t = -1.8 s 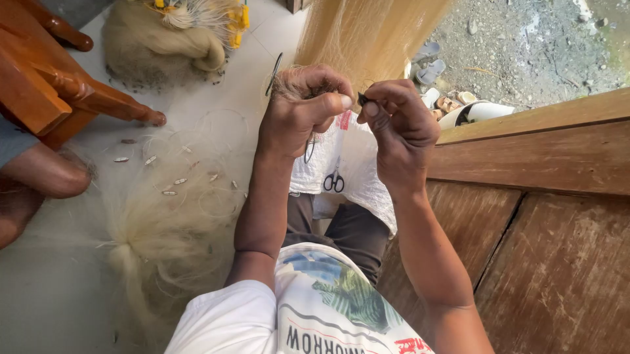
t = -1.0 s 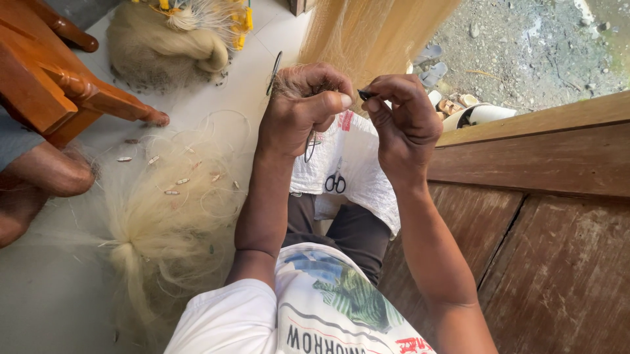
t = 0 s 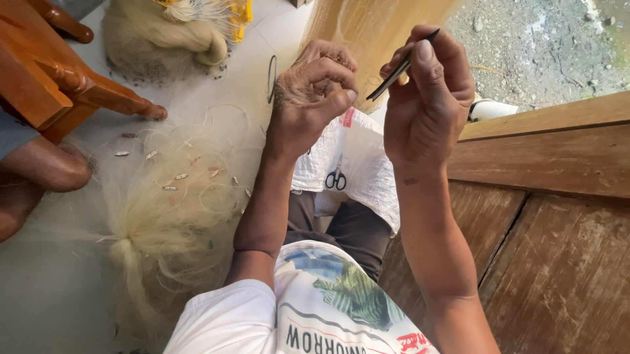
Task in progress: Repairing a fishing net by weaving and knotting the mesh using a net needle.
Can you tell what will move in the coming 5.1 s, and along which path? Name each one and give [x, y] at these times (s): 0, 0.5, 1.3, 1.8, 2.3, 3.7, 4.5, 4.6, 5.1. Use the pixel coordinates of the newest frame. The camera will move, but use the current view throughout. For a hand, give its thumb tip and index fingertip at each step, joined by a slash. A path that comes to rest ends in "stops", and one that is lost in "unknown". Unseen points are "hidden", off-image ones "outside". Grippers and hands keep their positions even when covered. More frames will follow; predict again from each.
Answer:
black net needle: [403, 66] [426, 47] [376, 106] [390, 96] [399, 85] [406, 117] [387, 100] [386, 99] [388, 110]
golden fishing net: [366, 39] [367, 39] [375, 43] [374, 42] [368, 40] [376, 41] [380, 30] stops
left hand: [352, 97]/[355, 96] [340, 97]/[340, 94] [342, 91]/[344, 91] [349, 96]/[349, 97] [343, 95]/[348, 94] [337, 96]/[342, 95] [342, 94]/[347, 94] [340, 93]/[345, 92] [341, 97]/[348, 99]
right hand: [427, 53]/[425, 34] [476, 44]/[478, 38] [369, 92]/[361, 82] [363, 80]/[373, 85] [378, 84]/[380, 86] [371, 108]/[380, 91] [357, 85]/[360, 81] [356, 80]/[360, 78] [366, 92]/[368, 86]

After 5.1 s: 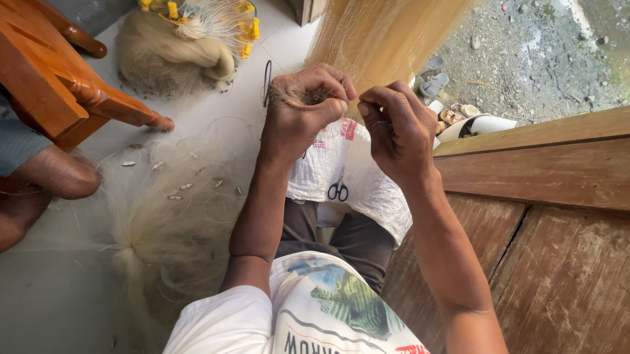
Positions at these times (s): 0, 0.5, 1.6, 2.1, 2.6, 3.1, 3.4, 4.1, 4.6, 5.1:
black net needle: [384, 120] [394, 128] [365, 144] [372, 146] [368, 150] [385, 165] [381, 164] [387, 171] [381, 170] [431, 158]
golden fishing net: [376, 47] [376, 53] [381, 62] [381, 64] [390, 66] [383, 69] [383, 66] [380, 64] [383, 65] [380, 60]
left hand: [339, 108]/[346, 110] [337, 112]/[344, 114] [329, 72]/[368, 90] [337, 84]/[339, 79] [323, 85]/[320, 84] [332, 76]/[332, 71] [339, 68]/[358, 62] [353, 81]/[357, 80] [381, 89]/[381, 91] [366, 99]/[362, 93]
right hand: [363, 103]/[364, 97] [378, 114]/[373, 109] [350, 125]/[352, 116] [354, 124]/[357, 118] [348, 125]/[349, 119] [366, 145]/[364, 138] [361, 141]/[355, 135] [367, 150]/[364, 146] [361, 149]/[359, 145] [410, 162]/[441, 126]

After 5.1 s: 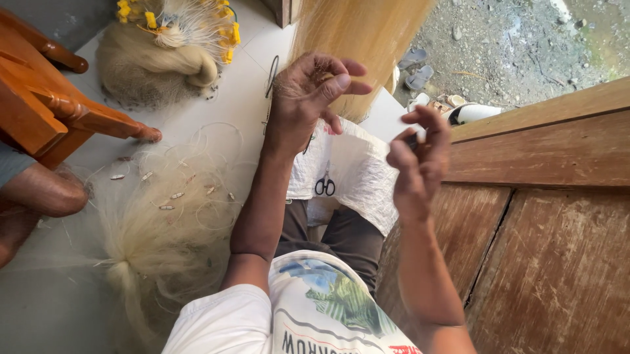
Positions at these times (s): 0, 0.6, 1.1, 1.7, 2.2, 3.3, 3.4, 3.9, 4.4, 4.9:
black net needle: [413, 140] [392, 55] [383, 64] [373, 74] hidden [359, 122] [348, 130] [351, 94] [354, 82] [356, 168]
golden fishing net: [354, 44] [351, 39] [346, 35] [347, 34] [359, 32] [357, 32] [355, 33] [350, 32] [341, 20] [338, 26]
left hand: [345, 84]/[340, 79] [340, 88]/[335, 79] [336, 89]/[333, 81] [340, 90]/[338, 83] [334, 93]/[332, 86] [335, 89]/[334, 91] [334, 90]/[333, 90] [333, 89]/[330, 90] [328, 82]/[323, 76] [324, 94]/[319, 88]
right hand: [394, 145]/[420, 107] [392, 51]/[371, 50] [376, 53]/[368, 66] [361, 91]/[341, 90] [301, 194]/[298, 189] [376, 110]/[379, 103] [359, 107]/[357, 99] [355, 98]/[353, 92] [339, 80]/[344, 66] [359, 181]/[363, 175]

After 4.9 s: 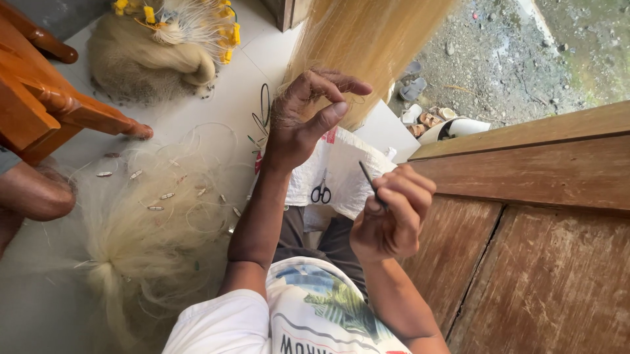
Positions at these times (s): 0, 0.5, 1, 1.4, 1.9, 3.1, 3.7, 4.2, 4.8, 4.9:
black net needle: [372, 185] [410, 152] [375, 124] [365, 131] [355, 140] [344, 157] [364, 146] [373, 142] stops
golden fishing net: [362, 49] [371, 53] [364, 50] [360, 50] [355, 50] [352, 58] [367, 56] [379, 54] [402, 55] [405, 56]
left hand: [343, 111]/[339, 105] [335, 104]/[335, 98] [334, 107]/[332, 98] [327, 106]/[326, 98] [323, 107]/[322, 100] [330, 111]/[329, 110] [329, 105]/[324, 102] [336, 91]/[344, 78] [322, 91]/[326, 94] [324, 93]/[327, 95]
right hand: [375, 198]/[379, 192] [421, 158]/[420, 145] [347, 118]/[349, 111] [340, 124]/[338, 122] [333, 132]/[330, 129] [324, 140]/[321, 143] [348, 131]/[342, 134] [354, 129]/[351, 130] [347, 135]/[346, 131] [346, 135]/[345, 133]

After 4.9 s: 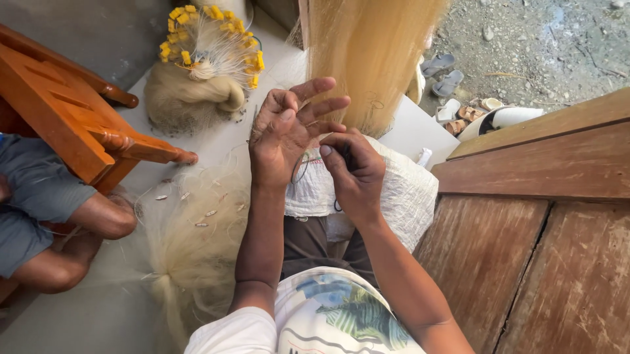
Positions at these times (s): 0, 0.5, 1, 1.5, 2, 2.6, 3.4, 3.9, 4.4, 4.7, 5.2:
black net needle: [348, 155] [361, 145] [369, 141] [358, 149] [347, 164] [348, 176] [354, 164] [356, 166] [351, 188] [341, 182] [407, 113]
golden fishing net: [366, 61] [365, 56] [366, 55] [355, 66] [347, 64] [339, 68] [343, 64] [341, 64] [335, 50] [337, 33] [343, 25]
left hand: [287, 111]/[294, 112] [316, 78]/[328, 85] [335, 88]/[345, 86] [306, 98]/[306, 94] [296, 104]/[302, 102] [302, 124]/[304, 125] [316, 108]/[335, 87] [330, 110]/[336, 113] [321, 123]/[333, 124] [333, 135]/[332, 127] [313, 107]/[323, 118]
right hand: [320, 147]/[320, 146] [339, 133]/[335, 135] [346, 134]/[345, 133] [334, 138]/[332, 138] [320, 149]/[320, 148] [324, 164]/[322, 166] [330, 155]/[329, 158] [333, 158]/[332, 158] [325, 170]/[324, 168] [314, 168]/[311, 166] [395, 108]/[391, 71]

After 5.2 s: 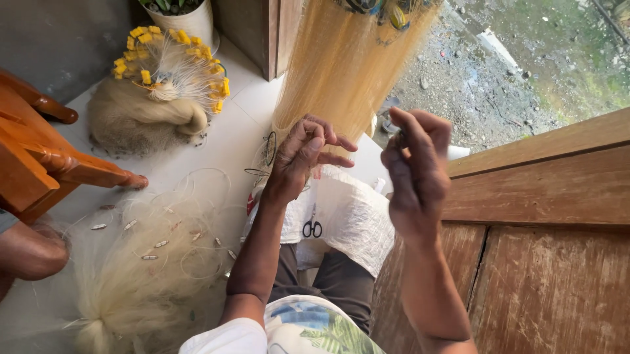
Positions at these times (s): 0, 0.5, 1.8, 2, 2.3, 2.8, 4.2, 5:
black net needle: [402, 144] [349, 146] [363, 162] [381, 162] [346, 154] [349, 158] [341, 152] [347, 152]
left hand: [317, 135]/[322, 145] [325, 140]/[330, 150] [335, 144]/[335, 147] [333, 146]/[332, 152] [327, 147]/[328, 151] [324, 146]/[326, 150] [322, 149]/[325, 151] [329, 145]/[329, 149]
right hand: [391, 140]/[390, 110] [365, 149]/[354, 137] [355, 166]/[363, 153] [375, 164]/[379, 150] [347, 156]/[343, 146] [344, 152]/[342, 144] [338, 150]/[338, 142] [349, 146]/[360, 126]

